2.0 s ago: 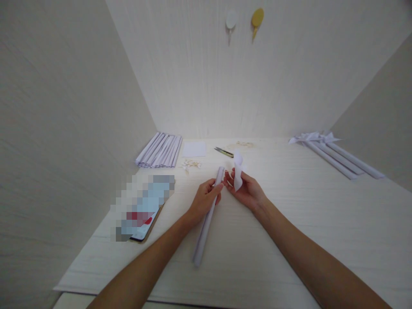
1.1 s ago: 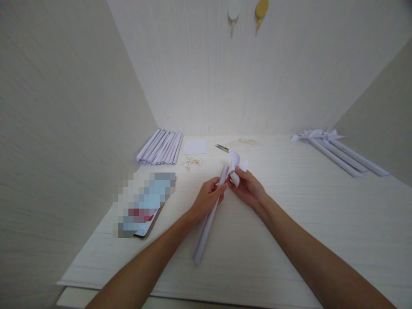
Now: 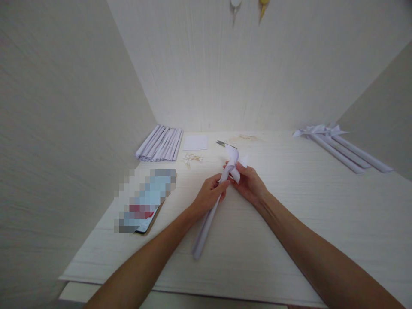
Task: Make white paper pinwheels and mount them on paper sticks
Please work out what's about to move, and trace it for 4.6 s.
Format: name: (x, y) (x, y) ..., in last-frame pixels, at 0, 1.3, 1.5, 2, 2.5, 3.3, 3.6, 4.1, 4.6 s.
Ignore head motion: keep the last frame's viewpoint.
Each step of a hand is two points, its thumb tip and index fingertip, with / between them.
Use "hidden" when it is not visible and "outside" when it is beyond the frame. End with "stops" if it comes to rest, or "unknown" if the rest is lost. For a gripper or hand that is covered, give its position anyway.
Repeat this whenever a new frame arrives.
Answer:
right hand: (235, 163)/(234, 167) (236, 163)/(232, 165) (236, 162)/(233, 164) (236, 161)/(232, 165) (234, 163)/(233, 167) (241, 157)/(234, 163) (243, 155)/(234, 161) (241, 157)/(234, 160) (233, 165)/(232, 161)

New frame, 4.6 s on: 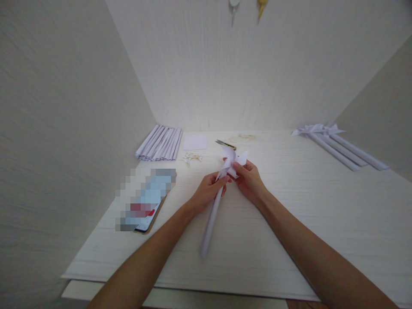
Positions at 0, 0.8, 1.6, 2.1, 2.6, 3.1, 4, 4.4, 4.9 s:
rolled white paper stick: (214, 210) (212, 212) (212, 213) (210, 212) (216, 213) (203, 211) (205, 210) stops
left hand: (229, 176)/(230, 183) (230, 178)/(227, 186) (232, 181)/(233, 183) (229, 181)/(233, 183) (230, 183)/(230, 166) (225, 182)/(230, 167) (226, 177)/(229, 165) (226, 178)/(231, 167) (228, 177)/(233, 170)

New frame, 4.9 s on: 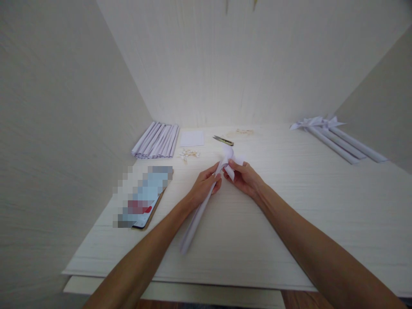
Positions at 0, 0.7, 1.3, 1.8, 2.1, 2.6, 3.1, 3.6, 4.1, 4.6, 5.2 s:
white paper pinwheel head: (229, 162) (228, 160) (233, 160) (235, 162) (234, 160) (234, 161) (241, 157) (241, 158) (239, 159) stops
rolled white paper stick: (202, 207) (209, 209) (209, 208) (154, 144) (153, 146) (151, 151) (150, 156) stops
rolled white paper stick: hidden hidden hidden hidden hidden (173, 133) (210, 195) (209, 202) stops
left hand: (224, 173)/(230, 165) (225, 172)/(229, 167) (223, 172)/(228, 165) (164, 132)/(162, 129) (176, 134)/(170, 133) (178, 126)/(177, 131) (220, 179)/(220, 164) (226, 175)/(225, 161) (226, 174)/(225, 162) stops
right hand: (228, 161)/(229, 163) (234, 157)/(231, 160) (233, 158)/(231, 160) (233, 154)/(233, 156) (234, 153)/(232, 156) (235, 153)/(233, 156) (238, 153)/(238, 154) (237, 154)/(239, 154) stops

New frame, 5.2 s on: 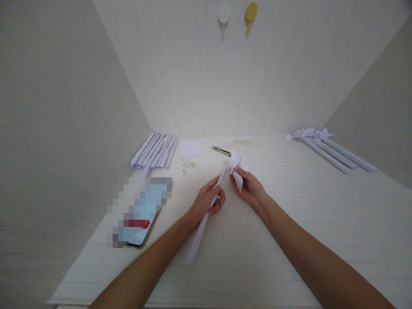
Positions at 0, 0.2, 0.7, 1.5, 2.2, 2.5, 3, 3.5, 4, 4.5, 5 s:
white paper pinwheel head: (236, 170) (235, 170) (231, 169) (231, 169) (191, 155) (256, 130) (281, 135) (286, 136) stops
rolled white paper stick: (206, 216) (207, 217) (207, 217) (209, 218) (212, 199) (278, 162) (301, 151) (311, 154) stops
left hand: (224, 185)/(226, 174) (226, 187)/(227, 174) (226, 188)/(228, 176) (228, 187)/(231, 187) (207, 174)/(206, 172) (217, 179)/(210, 173) (220, 182)/(213, 174) (220, 183)/(214, 176) (205, 169)/(206, 169) (200, 151)/(193, 152) (196, 150)/(196, 152)
right hand: (232, 166)/(236, 165) (231, 167)/(234, 166) (231, 166)/(232, 169) (239, 164)/(232, 168) (216, 216)/(225, 220) (286, 184)/(290, 179) (312, 161)/(311, 159) (309, 153)/(313, 154) (219, 169)/(220, 173) (221, 165)/(224, 169) (220, 165)/(223, 169)

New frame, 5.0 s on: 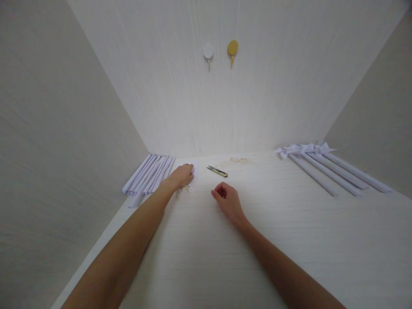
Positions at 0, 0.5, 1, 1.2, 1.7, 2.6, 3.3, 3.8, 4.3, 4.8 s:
square white paper sheet: (191, 170) (188, 170) (198, 168) (204, 206) (210, 233) (208, 243) (217, 224) (217, 217) (219, 217) (212, 223)
left hand: (190, 173)/(191, 173) (188, 163)/(187, 166) (188, 158)/(184, 168) (190, 190)/(189, 202) (196, 209)/(188, 225) (212, 226)/(209, 236) (210, 223)/(209, 221) (211, 223)/(212, 224) (209, 223)/(210, 223) (199, 212)/(201, 209)
right hand: (213, 191)/(215, 195) (212, 192)/(215, 196) (216, 191)/(218, 193) (226, 205)/(224, 193) (228, 241)/(213, 237) (214, 235)/(218, 240) (223, 218)/(225, 224) (227, 215)/(227, 218) (228, 212)/(223, 215) (217, 230)/(221, 237)

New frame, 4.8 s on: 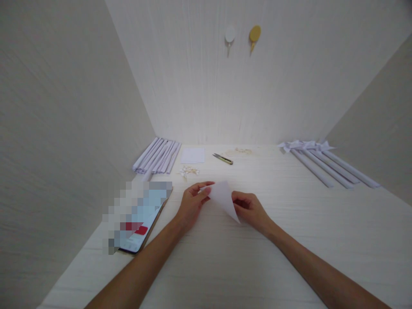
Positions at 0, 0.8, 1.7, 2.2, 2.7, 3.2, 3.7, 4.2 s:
square white paper sheet: (222, 198) (216, 195) (225, 185) (223, 186) (227, 182) (214, 191) (228, 212) (232, 218)
left hand: (211, 187)/(212, 186) (212, 186)/(213, 185) (217, 195)/(217, 190) (213, 188)/(213, 190) (210, 184)/(207, 176) (216, 186)/(220, 187) (233, 207)/(235, 207) (238, 217)/(237, 213)
right hand: (227, 204)/(230, 210) (234, 202)/(227, 195) (236, 188)/(236, 192) (235, 191)/(237, 194) (237, 189)/(237, 192) (226, 205)/(231, 210) (236, 189)/(230, 189) (233, 192)/(231, 195)

